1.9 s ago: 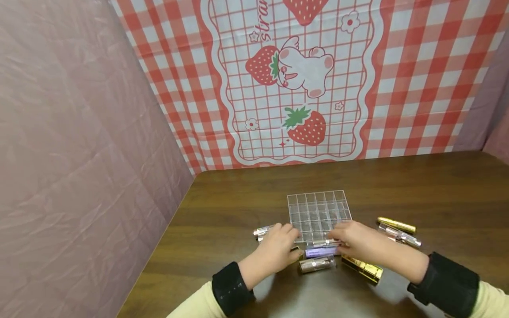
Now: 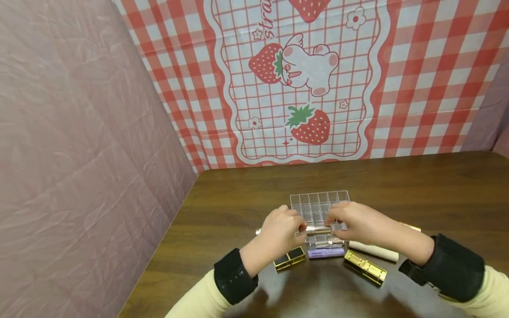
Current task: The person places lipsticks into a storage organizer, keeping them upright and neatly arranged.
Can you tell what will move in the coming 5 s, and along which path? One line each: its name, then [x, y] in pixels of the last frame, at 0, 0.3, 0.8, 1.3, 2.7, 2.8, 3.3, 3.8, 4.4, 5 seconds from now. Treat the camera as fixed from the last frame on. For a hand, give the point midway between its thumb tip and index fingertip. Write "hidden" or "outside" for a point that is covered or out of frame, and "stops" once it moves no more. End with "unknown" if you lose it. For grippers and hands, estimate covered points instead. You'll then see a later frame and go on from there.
champagne lipstick with clear cap: [317, 231] [316, 206] [312, 186] [305, 178] [291, 194] [291, 194] [292, 194] [293, 199] [294, 196] [295, 195]
left hand: [306, 231] [305, 209] [303, 189] [296, 186] [278, 207] [278, 208] [276, 211] [270, 216] [265, 224] [266, 233]
right hand: [333, 229] [330, 204] [326, 185] [317, 172] [293, 185] [294, 185] [296, 190] [295, 193] [297, 187] [342, 179]

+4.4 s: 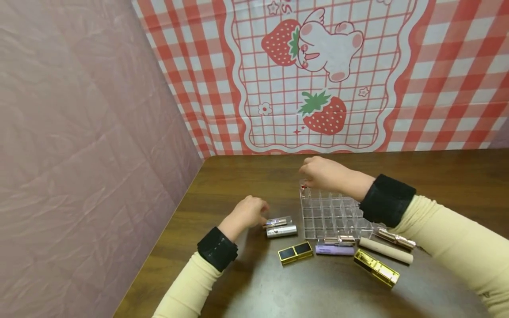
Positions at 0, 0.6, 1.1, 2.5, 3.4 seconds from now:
iridescent lipstick with clear cap: [278, 222] [278, 221] [278, 222] [314, 177] [342, 183]
left hand: [272, 216] [272, 225] [271, 227] [300, 181] [328, 188]
right hand: [308, 180] [358, 175] [373, 178] [358, 180] [358, 183]

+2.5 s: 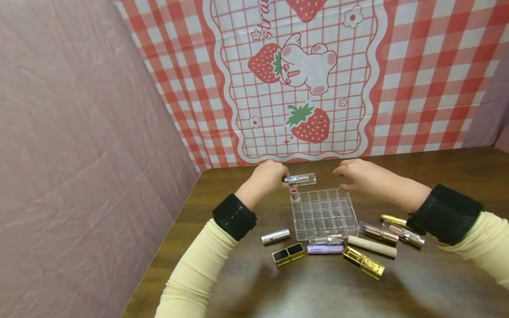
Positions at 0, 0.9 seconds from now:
iridescent lipstick with clear cap: [299, 179] [325, 183]
left hand: [287, 184] [314, 189]

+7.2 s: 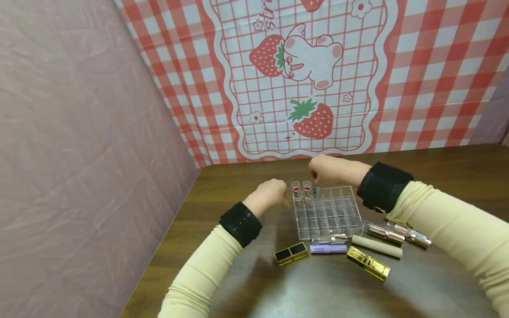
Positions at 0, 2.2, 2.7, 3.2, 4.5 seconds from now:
slim gold lipstick: [406, 223] [406, 223] [394, 207] [383, 194] [327, 182]
left hand: [288, 204] [281, 219] [281, 223] [285, 210] [324, 180]

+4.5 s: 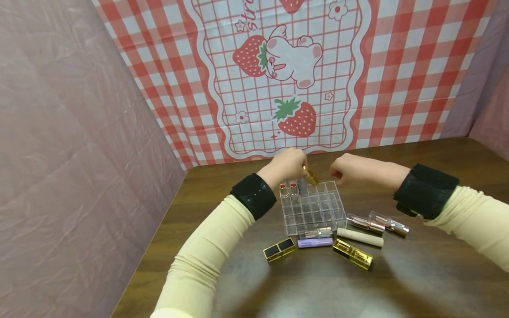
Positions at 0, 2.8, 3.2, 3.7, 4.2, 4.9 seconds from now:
slim gold lipstick: [312, 177] [312, 187] stops
pink-purple metallic lipstick with clear cap: hidden [342, 181] [311, 180] [315, 179] [321, 183] [321, 184]
left hand: [309, 175] [302, 178] [308, 185] [315, 176] [322, 177] [325, 176]
right hand: [340, 181] [357, 187] [329, 184] unknown

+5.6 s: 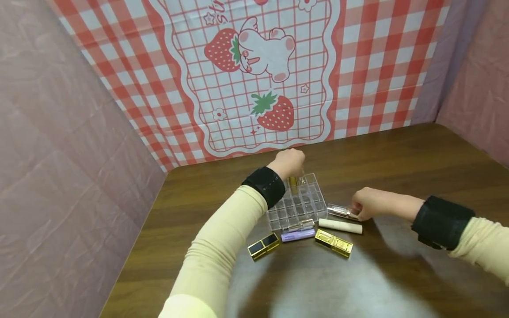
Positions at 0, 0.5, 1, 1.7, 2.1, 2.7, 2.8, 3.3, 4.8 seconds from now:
rose gold lipstick with clear cap: [344, 212] [342, 212] [342, 175] [309, 170] stops
black and gold square lipstick: [263, 246] [263, 246] [263, 246] [263, 246] [263, 246] [263, 246] [263, 246] [265, 244] [264, 184]
left hand: [304, 171] [290, 167] [261, 181] [252, 211] [251, 214] [251, 228] [253, 234] [260, 252] [260, 189]
right hand: [364, 213] [361, 213] [356, 177] [315, 165] [311, 172] [312, 170] [314, 165] [334, 162] [322, 171]

